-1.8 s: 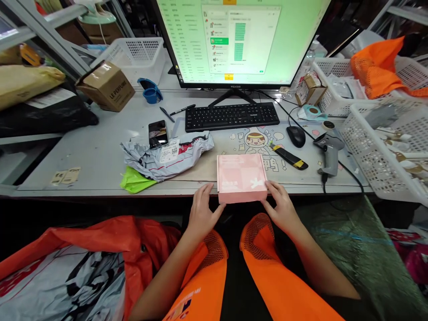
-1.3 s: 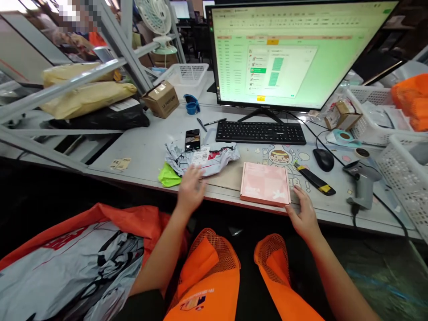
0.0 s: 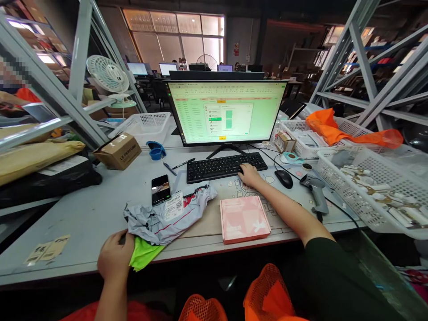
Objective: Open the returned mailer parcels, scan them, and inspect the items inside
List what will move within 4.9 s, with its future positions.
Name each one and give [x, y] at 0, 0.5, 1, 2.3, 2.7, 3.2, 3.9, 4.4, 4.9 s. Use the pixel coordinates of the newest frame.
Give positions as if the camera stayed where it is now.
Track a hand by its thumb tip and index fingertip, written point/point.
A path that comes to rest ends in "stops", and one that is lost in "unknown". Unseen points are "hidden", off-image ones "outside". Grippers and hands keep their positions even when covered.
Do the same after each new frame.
pink cardboard box: [244, 219] [244, 219] [244, 219] [244, 219] [244, 219] [244, 219] [223, 216] [274, 210] [285, 239]
grey printed plastic mailer: [171, 214] [171, 214] [171, 214] [171, 214] [171, 214] [173, 215] [193, 205] [204, 222] [210, 217]
neon green plastic mailer: [144, 253] [144, 253] [144, 253] [144, 253] [144, 253] [151, 253] [185, 241] [202, 277] [215, 268]
left hand: [130, 231]/[131, 231] [154, 195]/[147, 187] [165, 194]/[144, 190] [160, 191]/[146, 189] [153, 190]/[146, 185] [149, 232]/[132, 222] [198, 242]/[193, 227] [178, 257]/[176, 236] [189, 270]/[198, 254]
right hand: [237, 173]/[238, 167] [234, 174]/[235, 166] [235, 174]/[235, 167] [233, 174]/[234, 163] [244, 176]/[241, 168] [254, 220]/[258, 207] [247, 219]/[248, 204] [291, 224]/[287, 213] [308, 254]/[297, 242]

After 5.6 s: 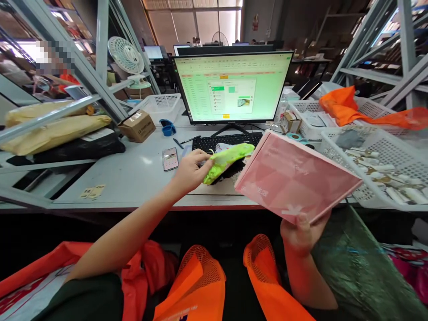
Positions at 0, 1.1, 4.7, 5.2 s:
pink cardboard box: [296, 178] [275, 210] [251, 207] [261, 202]
grey printed plastic mailer: [227, 164] [219, 172] [206, 176] [206, 176]
neon green plastic mailer: [227, 160] [248, 193] [236, 191] [236, 191]
left hand: [211, 161]/[212, 165] [243, 186]/[235, 197] unknown
right hand: [297, 211]/[324, 192] [269, 239]/[295, 229] [268, 213]/[271, 200] [276, 214]/[282, 201]

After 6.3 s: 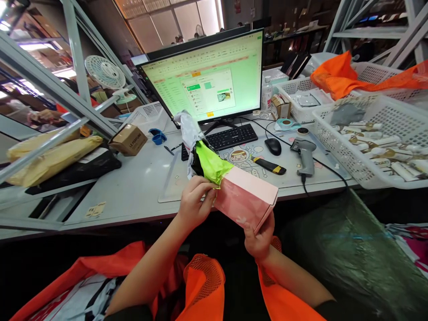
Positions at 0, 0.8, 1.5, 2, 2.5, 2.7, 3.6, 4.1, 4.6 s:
pink cardboard box: [245, 199] [242, 186] [249, 181] [244, 184] [244, 186] [245, 187] [233, 205] [209, 222] [193, 232]
grey printed plastic mailer: [190, 136] [195, 166] [198, 166] [192, 173] [186, 181] [180, 195] [170, 192] [180, 171] [169, 179]
neon green plastic mailer: [212, 164] [217, 168] [224, 169] [215, 175] [216, 181] [214, 183] [205, 183] [194, 196] [180, 209]
left hand: [214, 190]/[219, 192] [217, 203]/[212, 197] [216, 193]/[219, 195] [213, 198]/[216, 203] [222, 201]/[220, 210] [231, 209]/[231, 213] [221, 193]/[217, 204] [189, 223]/[181, 200] [183, 248]/[168, 229]
right hand: [244, 223]/[263, 205] [255, 204]/[265, 188] [261, 194]/[268, 182] [256, 202]/[269, 187] [251, 204]/[264, 189] [248, 208]/[262, 193] [236, 222]/[248, 213] [226, 236]/[213, 237] [213, 213]/[207, 205]

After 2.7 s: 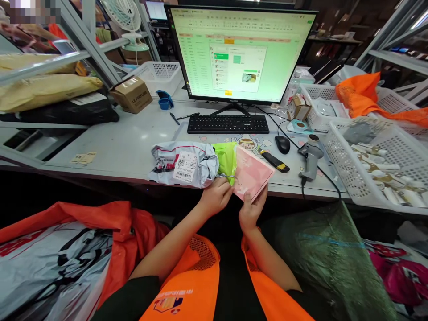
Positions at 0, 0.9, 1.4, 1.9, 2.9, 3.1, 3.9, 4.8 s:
pink cardboard box: [250, 174] [237, 186] [211, 196] [188, 203] [160, 195] [163, 193] [157, 197] [147, 229]
grey printed plastic mailer: [184, 164] [177, 157] [188, 141] [173, 147] [174, 140] [177, 140] [164, 136] [181, 141]
neon green plastic mailer: [225, 160] [223, 156] [203, 167] [182, 177] [160, 169] [163, 168] [149, 167] [168, 185]
left hand: [233, 190]/[231, 194] [233, 171]/[226, 180] [194, 191]/[186, 169] [176, 215]/[163, 195] [153, 206]/[136, 190] [158, 207]/[144, 185] [131, 206]/[138, 185] [116, 230]/[134, 198]
right hand: [248, 193]/[264, 183] [235, 204]/[253, 196] [222, 213]/[212, 211] [212, 191]/[207, 182] [186, 187]/[188, 193] [189, 188]/[191, 193] [184, 170]/[185, 174] [178, 154]/[184, 158]

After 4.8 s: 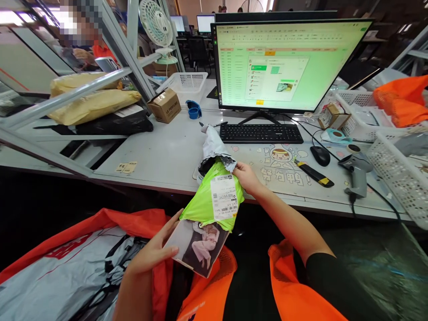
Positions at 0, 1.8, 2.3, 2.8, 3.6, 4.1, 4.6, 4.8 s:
pink cardboard box: [199, 243] hidden [206, 196] [217, 211] [226, 201] [217, 192] [239, 201] [244, 178]
grey printed plastic mailer: [215, 150] [237, 138] [237, 138] [235, 153] [225, 147] [225, 155] [271, 152] [273, 150]
neon green plastic mailer: [215, 198] outside outside stops
right hand: [227, 167]/[228, 170] outside [267, 156]/[264, 151] [232, 152]/[242, 153] [235, 148]/[238, 153] [227, 178]/[234, 182] [245, 196]/[254, 199] [261, 193]/[261, 177]

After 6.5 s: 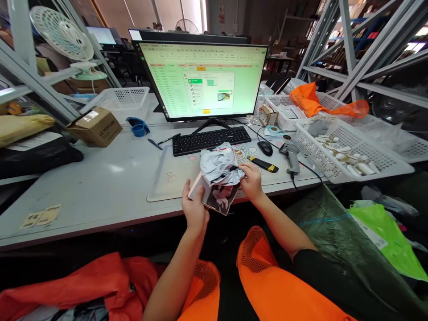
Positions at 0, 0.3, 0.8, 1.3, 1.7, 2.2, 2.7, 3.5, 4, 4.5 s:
pink cardboard box: [214, 192] [195, 203] [175, 196] [203, 192] [192, 203] [189, 201] [201, 195] [177, 148] [169, 147] [190, 150]
grey printed plastic mailer: [221, 166] [202, 173] [195, 175] [202, 154] [195, 164] [191, 163] [201, 170] [193, 188] [200, 180] [209, 166]
left hand: [202, 185]/[187, 179] [180, 194]/[169, 189] [178, 198]/[164, 201] [207, 199]/[196, 195] [181, 189]/[169, 185] [172, 192]/[168, 189] [183, 202]/[174, 190] [178, 166]/[156, 153] [166, 166]/[142, 140] [191, 163]/[184, 132]
right hand: [239, 174]/[233, 170] [223, 188]/[217, 188] [210, 204]/[212, 197] [211, 191]/[215, 196] [220, 196]/[221, 181] [214, 185]/[215, 191] [225, 173]/[229, 181] [212, 162]/[215, 169] [206, 147]/[213, 151] [208, 141]/[215, 146]

